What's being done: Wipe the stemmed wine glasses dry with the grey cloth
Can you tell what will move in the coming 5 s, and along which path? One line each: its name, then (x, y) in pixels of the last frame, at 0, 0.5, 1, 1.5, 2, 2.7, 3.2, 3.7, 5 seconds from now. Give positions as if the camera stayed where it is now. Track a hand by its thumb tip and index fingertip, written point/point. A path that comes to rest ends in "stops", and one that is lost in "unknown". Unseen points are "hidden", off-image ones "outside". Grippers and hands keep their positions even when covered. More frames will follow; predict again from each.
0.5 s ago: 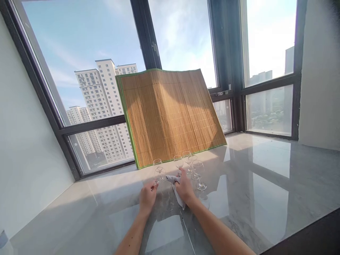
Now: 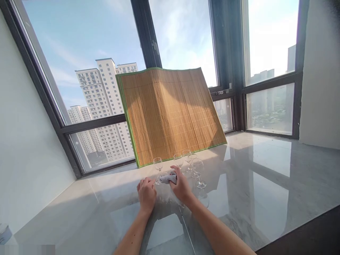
clear stemmed wine glass: (153, 183) (154, 183) (152, 184) (160, 185) (159, 183) (164, 184) (166, 185) (167, 187) (153, 185)
grey cloth: (170, 180) (177, 179) (174, 179) (176, 187) (176, 180) (173, 186) (173, 187) (174, 189) (179, 183)
left hand: (151, 185)/(156, 182) (154, 185)/(159, 182) (149, 185)/(155, 180) (154, 189)/(161, 186) (155, 186)/(159, 186) (162, 184)/(164, 184) unknown
right hand: (173, 182)/(170, 169) (180, 180)/(179, 165) (176, 179)/(176, 166) (173, 185)/(172, 170) (176, 175)/(180, 165) (170, 183)/(173, 170) (170, 183)/(175, 169) (173, 186)/(175, 171) (180, 178)/(184, 167)

